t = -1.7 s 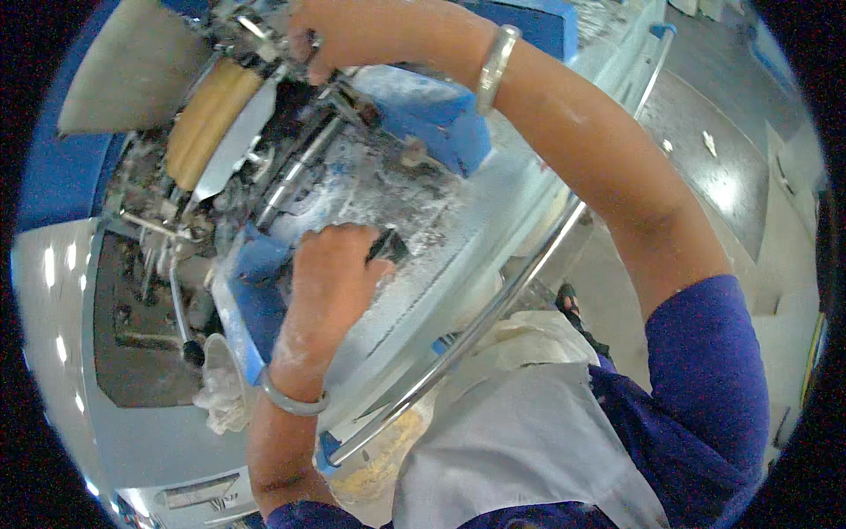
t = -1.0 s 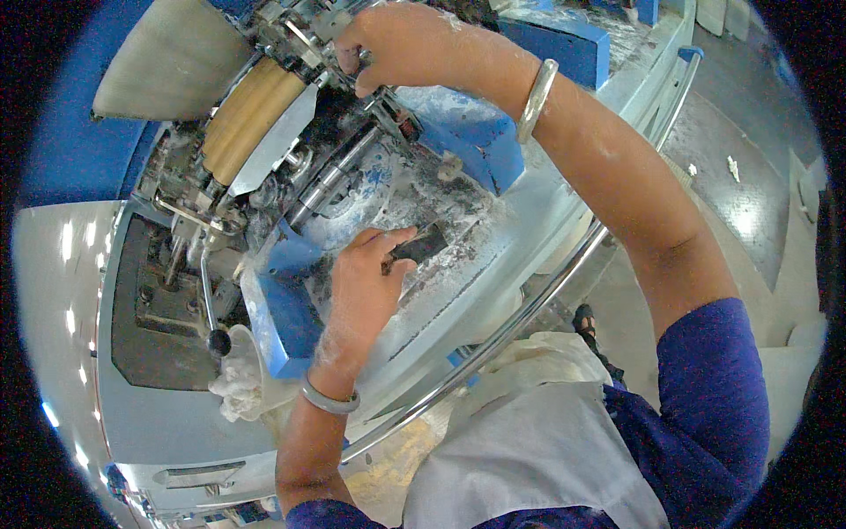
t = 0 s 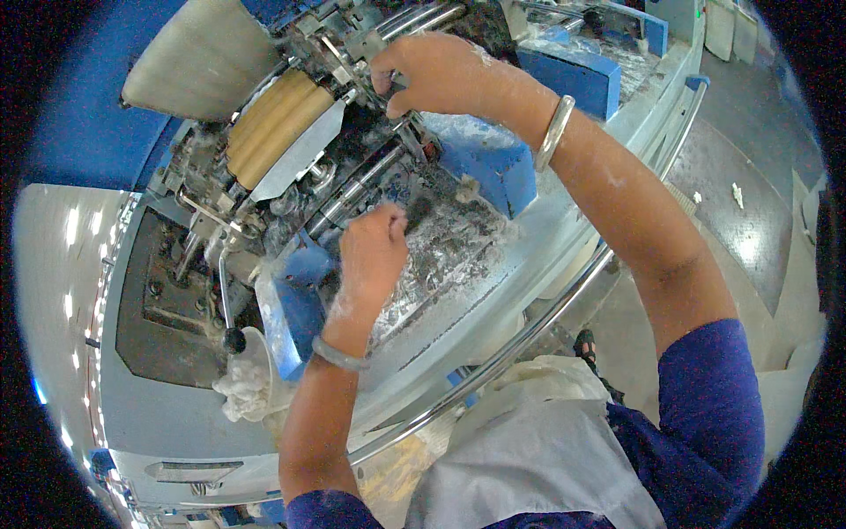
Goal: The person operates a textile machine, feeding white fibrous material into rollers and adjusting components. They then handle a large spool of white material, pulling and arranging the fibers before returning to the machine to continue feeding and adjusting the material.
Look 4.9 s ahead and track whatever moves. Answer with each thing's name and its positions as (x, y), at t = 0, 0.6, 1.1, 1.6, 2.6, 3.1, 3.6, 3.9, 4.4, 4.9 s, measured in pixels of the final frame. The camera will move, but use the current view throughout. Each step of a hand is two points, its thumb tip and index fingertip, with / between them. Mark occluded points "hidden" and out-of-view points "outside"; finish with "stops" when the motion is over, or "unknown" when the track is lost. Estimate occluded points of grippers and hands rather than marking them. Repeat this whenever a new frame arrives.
small black machine part: (414, 214) (374, 125) hidden hidden hidden hidden hidden hidden hidden hidden
hinged cream cloth roller cover: (201, 62) (201, 62) (201, 62) (201, 62) (206, 58) (198, 57) (262, 116) (269, 119) stops
left hand: (395, 229)/(399, 218) (390, 167)/(395, 155) (385, 152)/(387, 145) (139, 105)/(133, 90) (109, 95)/(124, 96) (118, 76)/(130, 70) (160, 146)/(175, 130) (191, 119)/(179, 112) (304, 5)/(307, 3) (363, 177)/(351, 169)
right hand: (399, 109)/(393, 90) (407, 129)/(390, 99) (427, 173)/(428, 165) (424, 147)/(428, 127) (587, 257)/(594, 218) (586, 266)/(586, 223) (591, 254)/(591, 216) (591, 258)/(592, 220) (587, 263)/(593, 225) (614, 198)/(624, 198)

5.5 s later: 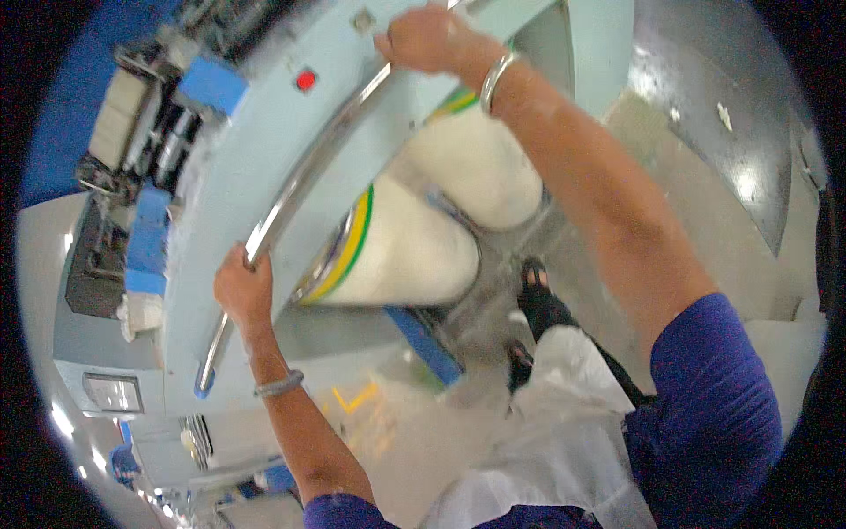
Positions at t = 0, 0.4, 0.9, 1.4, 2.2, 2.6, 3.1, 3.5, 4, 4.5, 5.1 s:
large striped can of coiled white fiber: (394, 251) (394, 251) (394, 251) (394, 251) (394, 251) (394, 251) (394, 251) (383, 272) (394, 256) (387, 304) (416, 433)
left hand: (261, 253)/(246, 258) (247, 248)/(239, 253) (271, 214)/(252, 224) (396, 56)/(381, 67) (377, 71)/(360, 85) (440, 53)/(412, 29) (498, 317)/(478, 312) (480, 382)/(466, 379) (400, 317)/(379, 319) (448, 301)/(408, 327) (539, 371)/(492, 412)
right hand: (385, 48)/(401, 44) (365, 53)/(389, 47) outside unknown

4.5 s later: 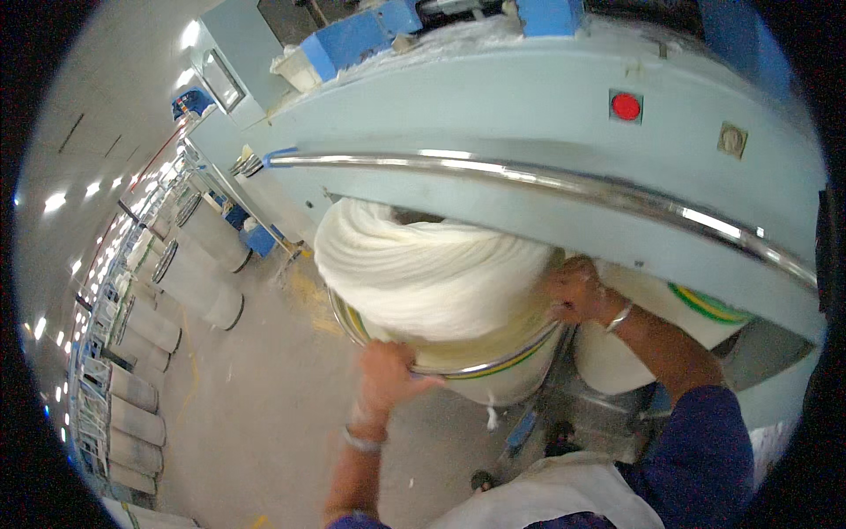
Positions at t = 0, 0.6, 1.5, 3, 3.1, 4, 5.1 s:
large striped can of coiled white fiber: (443, 304) (348, 357) (296, 404) (315, 419) stops
long white fiber strand: hidden (417, 197) (417, 197) (466, 336) (475, 345) (538, 332) (506, 332)
small wad of white fiber: hidden hidden hidden (637, 360) (634, 367) (557, 421) (554, 397)
left hand: (456, 377)/(417, 345) (408, 483)/(353, 450) (372, 519)/(350, 493) (337, 271)/(370, 261) (382, 276)/(408, 270) (544, 317)/(580, 320) (492, 296)/(535, 290)
right hand: (554, 303)/(563, 290) (452, 356)/(463, 348) (191, 455)/(207, 443) (656, 379)/(648, 360) (656, 379)/(646, 361) (575, 411)/(566, 398) (552, 424)/(546, 423)

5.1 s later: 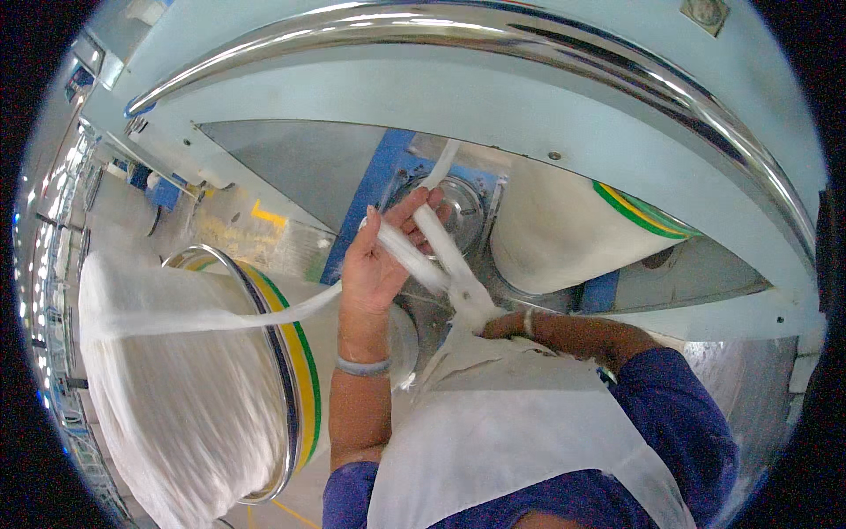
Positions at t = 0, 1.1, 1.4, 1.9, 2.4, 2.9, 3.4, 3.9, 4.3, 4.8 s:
long white fiber strand: (410, 241) (352, 252) (352, 268) (351, 269) (327, 252) (327, 252) (303, 279) (302, 254) (307, 263) (275, 398)
thin wooden stick: hidden hidden hidden hidden hidden (374, 451) (181, 293) (182, 244) (280, 272) hidden
left hand: (363, 208)/(420, 194) (366, 255)/(342, 206) (377, 259)/(352, 215) (358, 248)/(345, 209) (320, 232)/(315, 187) (353, 224)/(352, 171) (362, 244)/(343, 217) (357, 256)/(347, 198) (375, 227)/(369, 213) (380, 449)/(347, 418)
right hand: (473, 341)/(467, 340) (398, 232)/(405, 232) (386, 246)/(374, 223) (426, 292)/(381, 229) unknown

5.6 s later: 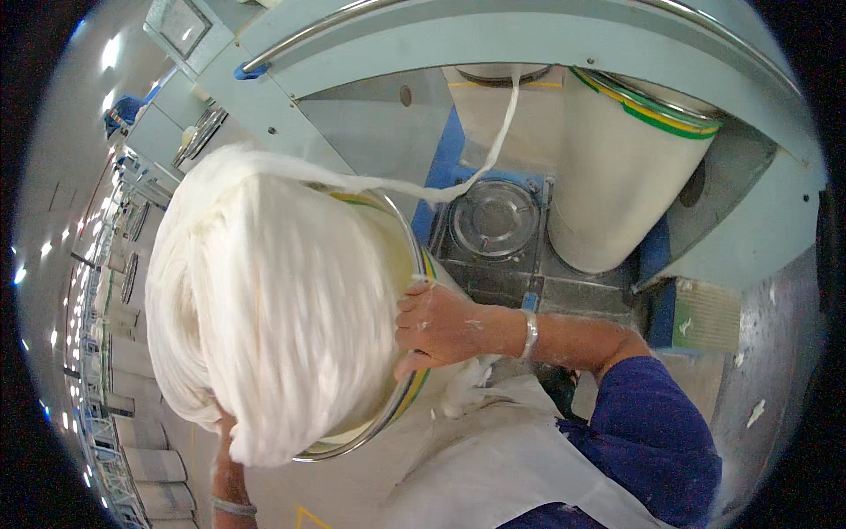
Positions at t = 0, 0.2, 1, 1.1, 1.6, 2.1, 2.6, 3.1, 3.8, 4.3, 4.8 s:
large striped can of coiled white fiber: (304, 311) (317, 311) (386, 288) (384, 265) (402, 225) (412, 214) (418, 197) (408, 194) (414, 165) (419, 147) (422, 133)
long white fiber strand: (443, 194) (443, 194) (443, 194) (443, 194) (443, 194) (428, 49) (457, 87) (444, 65) (444, 65) hidden hidden
left hand: (256, 376)/(229, 346) (300, 368)/(280, 337) (353, 308)/(345, 280) (352, 303)/(346, 276) (368, 272)/(363, 249) (368, 266)/(370, 243) (369, 258)/(373, 236) (366, 242)/(369, 222) (403, 200)/(400, 184) (419, 168)/(418, 156) (402, 156)/(405, 143)
right hand: (400, 378)/(419, 344) (406, 402)/(429, 368) (256, 133)/(270, 120) (264, 80)/(290, 72) (436, 66)/(428, 65) (359, 78)/(371, 68) (401, 152)/(388, 122) outside outside (491, 102)/(511, 64) (488, 183)/(507, 157)

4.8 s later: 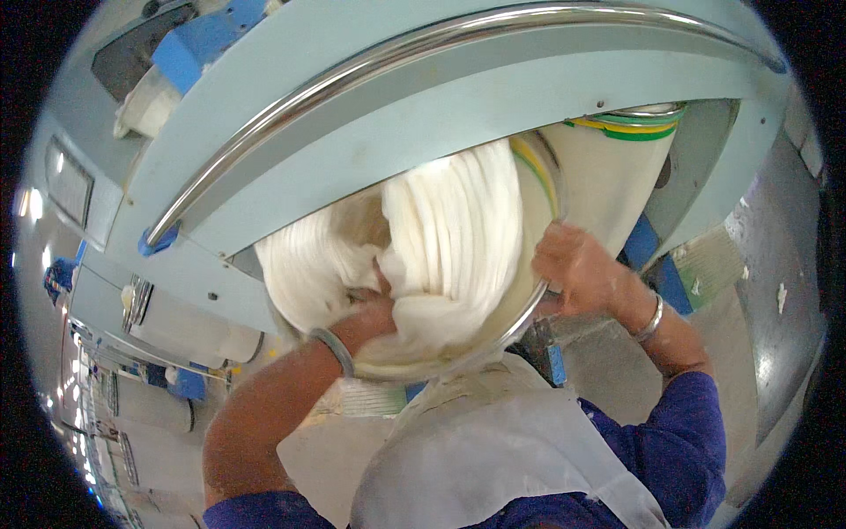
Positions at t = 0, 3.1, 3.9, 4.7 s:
large striped can of coiled white fiber: (410, 258) (412, 249) (420, 237) (391, 242)
right hand: (535, 303)/(549, 264) (377, 225)/(384, 204) (432, 196)/(447, 179) (577, 19)/outside

